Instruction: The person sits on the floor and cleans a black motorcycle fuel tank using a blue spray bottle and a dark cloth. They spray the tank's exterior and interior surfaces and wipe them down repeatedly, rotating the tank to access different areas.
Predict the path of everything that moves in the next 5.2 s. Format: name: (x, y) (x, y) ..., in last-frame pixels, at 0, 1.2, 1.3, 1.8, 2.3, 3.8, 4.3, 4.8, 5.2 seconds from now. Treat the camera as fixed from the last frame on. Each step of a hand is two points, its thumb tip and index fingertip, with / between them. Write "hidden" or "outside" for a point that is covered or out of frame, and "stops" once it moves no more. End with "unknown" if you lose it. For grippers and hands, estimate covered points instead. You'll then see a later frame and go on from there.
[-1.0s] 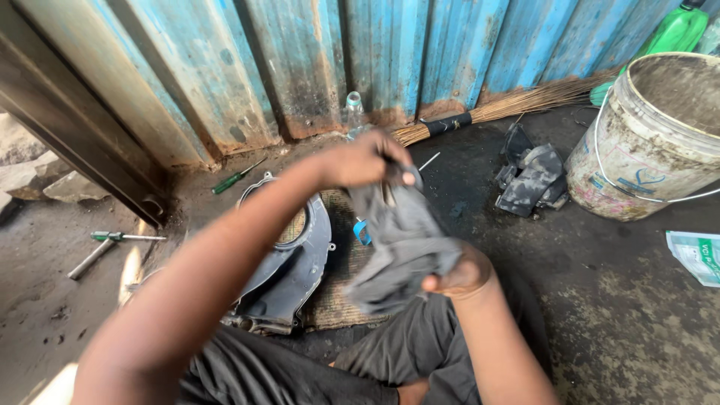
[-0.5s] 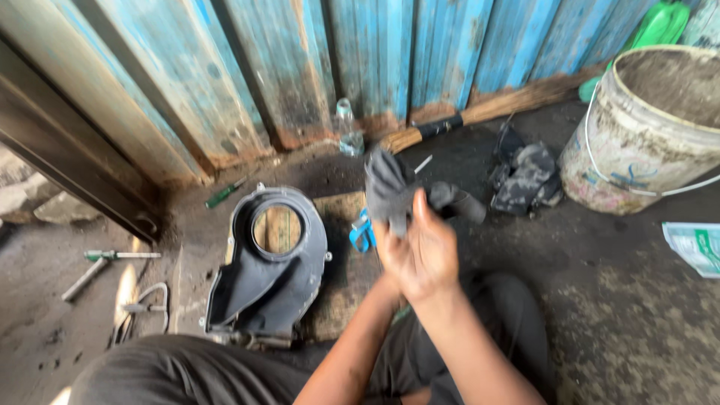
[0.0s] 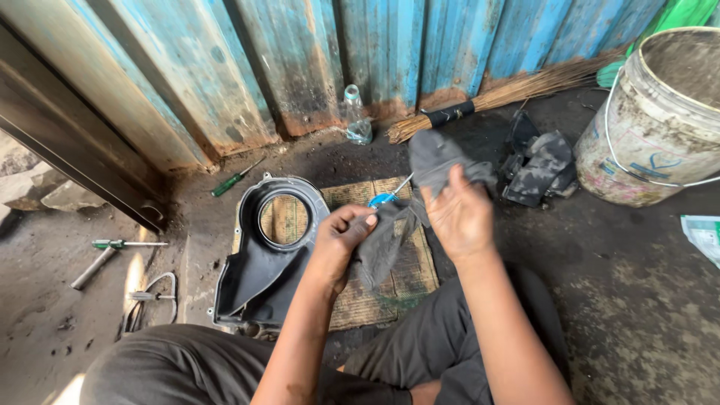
black motorcycle housing with round opening: (270, 253) (272, 250) (272, 251) (273, 240) (246, 223) (194, 213) (204, 223) (204, 201) (204, 194)
dark grey cloth: (414, 200) (438, 197) (420, 203) (416, 205) (388, 239) (336, 287) (346, 275) (343, 268) (325, 264)
left hand: (371, 221)/(373, 221) (262, 242)/(233, 242) (247, 255)/(222, 255) (228, 236)/(226, 225) (202, 244)/(206, 210) (209, 256)/(181, 241) (193, 224)/(184, 183) (198, 219)/(191, 186) (209, 220)/(201, 190)
right hand: (459, 168)/(438, 145) (425, 194)/(427, 193) (408, 201)/(409, 198) (397, 202)/(397, 196) (364, 239)/(359, 222) (332, 310)/(322, 307) (342, 298)/(343, 294) (331, 284)/(328, 262) (313, 282)/(315, 277)

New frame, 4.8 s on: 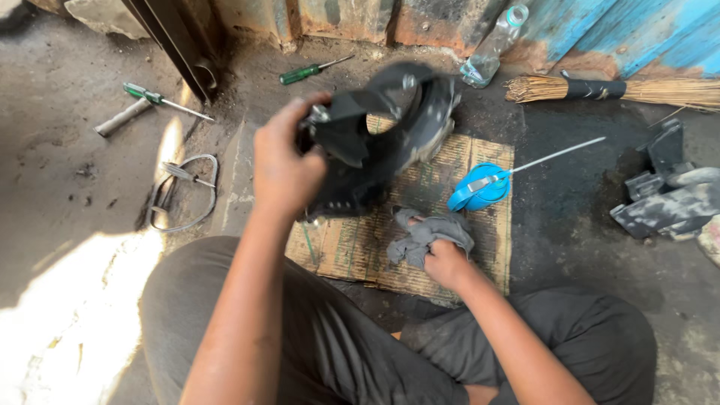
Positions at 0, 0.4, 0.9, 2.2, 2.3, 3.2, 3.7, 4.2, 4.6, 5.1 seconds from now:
black motorcycle housing with round opening: (371, 141) (381, 134) (378, 124) (391, 133) (390, 134) (389, 143) (390, 143) (382, 143) (356, 154) (347, 171)
dark grey cloth: (430, 236) (400, 218) (398, 211) (389, 207) (374, 224) (419, 194) (411, 193) (417, 189) (366, 232) (390, 228)
left hand: (319, 143)/(327, 95) (334, 151)/(339, 106) (329, 159)/(342, 107) (338, 160)/(358, 105) (334, 156)/(356, 103) (334, 158)/(345, 109) (334, 164)/(345, 116) (316, 160)/(326, 113) (294, 142)/(296, 103) (306, 179)/(272, 133)
right hand: (412, 250)/(412, 222) (383, 234)/(383, 227) (384, 227)/(380, 214) (375, 224)/(372, 219) (367, 235)/(360, 231) (400, 204)/(394, 192) (394, 211)/(389, 201) (398, 195)/(396, 188) (355, 249)/(341, 243) (378, 246)/(365, 238)

